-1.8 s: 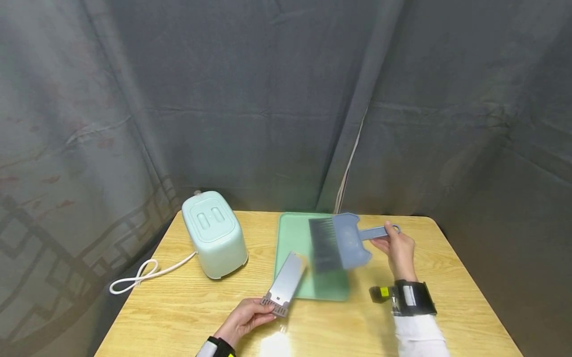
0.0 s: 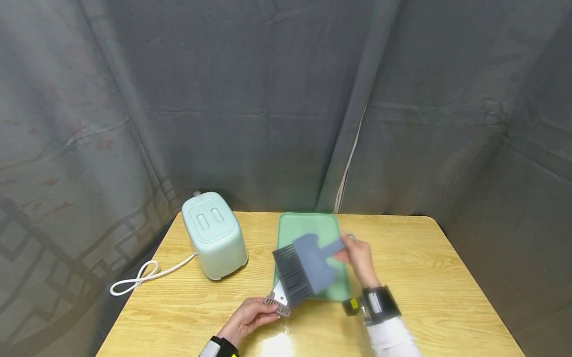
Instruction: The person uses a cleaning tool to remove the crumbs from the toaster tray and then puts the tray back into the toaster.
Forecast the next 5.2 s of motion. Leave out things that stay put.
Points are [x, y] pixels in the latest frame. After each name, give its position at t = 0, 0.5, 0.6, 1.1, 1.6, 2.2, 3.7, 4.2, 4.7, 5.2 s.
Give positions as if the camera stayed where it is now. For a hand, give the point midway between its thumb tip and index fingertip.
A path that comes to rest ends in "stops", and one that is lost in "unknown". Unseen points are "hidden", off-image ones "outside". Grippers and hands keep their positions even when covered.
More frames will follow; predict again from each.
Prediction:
blue-gray hand brush: [310, 263] [312, 265] [313, 264] [319, 261] [325, 258] [331, 254] [349, 253] [363, 244] [360, 236] [326, 245]
silver toaster crumb tray: [281, 293] [282, 289] [283, 288] [285, 286] stops
right hand: [344, 240] [345, 242] [347, 242] [351, 240] [359, 239] [366, 238] [389, 239] [407, 234] [406, 227] [367, 229]

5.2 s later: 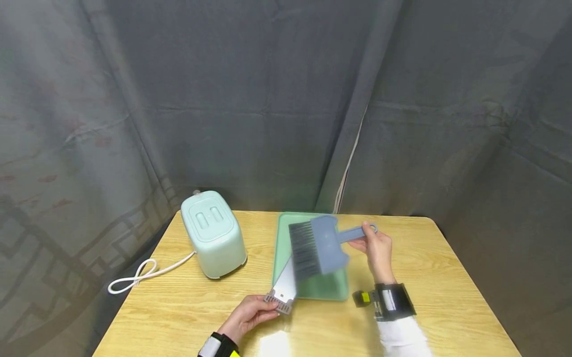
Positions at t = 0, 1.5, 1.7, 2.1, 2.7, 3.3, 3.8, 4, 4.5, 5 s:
blue-gray hand brush: [325, 245] [313, 257] [316, 255] [321, 254] [327, 255] [332, 255] [334, 254] [336, 254] [342, 252] [357, 238]
right hand: [366, 228] [348, 242] [352, 242] [359, 243] [365, 243] [371, 244] [374, 244] [376, 244] [384, 243] [404, 234]

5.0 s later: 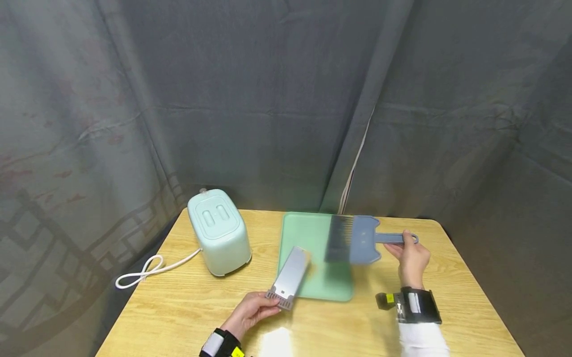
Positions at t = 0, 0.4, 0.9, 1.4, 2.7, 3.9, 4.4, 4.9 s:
blue-gray hand brush: [362, 239] [362, 233] [349, 232] [325, 245] [317, 261] [333, 257] [340, 254] [345, 254]
right hand: [409, 235] [411, 229] [396, 224] [368, 232] [355, 245] [372, 243] [381, 243] [386, 243]

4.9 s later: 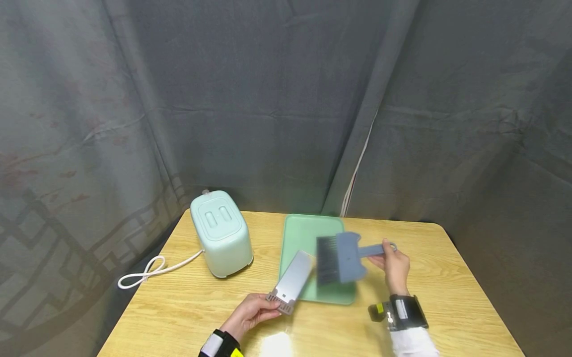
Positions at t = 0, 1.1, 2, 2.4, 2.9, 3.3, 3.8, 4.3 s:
blue-gray hand brush: [348, 257] [360, 252] [321, 255] [311, 262] [315, 261] [321, 258] [326, 258] [333, 259]
silver toaster crumb tray: [292, 281] [291, 279] [286, 289] [284, 301] [284, 291] [287, 286] [290, 282] [292, 279]
right hand: [389, 246] [404, 243] [359, 242] [349, 247] [352, 247] [360, 248] [366, 249] [373, 250]

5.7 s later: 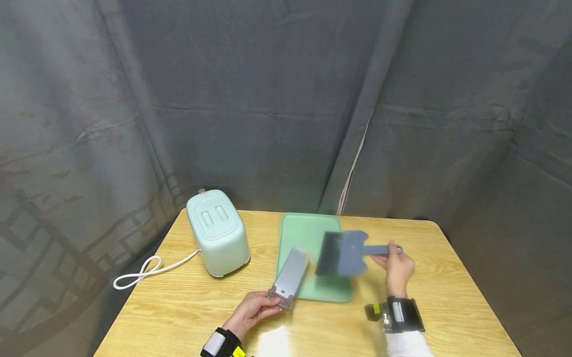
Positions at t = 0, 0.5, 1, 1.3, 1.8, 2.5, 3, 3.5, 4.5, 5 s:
blue-gray hand brush: [350, 253] [352, 243] [329, 250] [315, 258] [314, 262] [329, 256] [334, 252] [339, 250] [356, 246] [323, 256]
right hand: [395, 247] [399, 239] [371, 238] [353, 242] [350, 243] [365, 240] [370, 238] [376, 237] [400, 236] [363, 235]

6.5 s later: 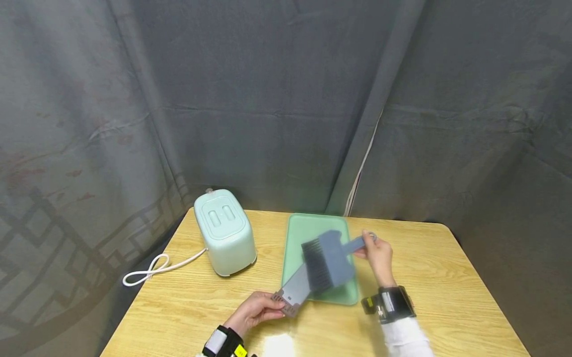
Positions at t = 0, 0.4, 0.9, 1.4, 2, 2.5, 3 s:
blue-gray hand brush: [332, 258] [337, 255] [342, 252] [348, 250] [356, 248] [363, 244] [341, 248]
right hand: [367, 239] [372, 238] [377, 237] [383, 236] [392, 236] [405, 235] [385, 234]

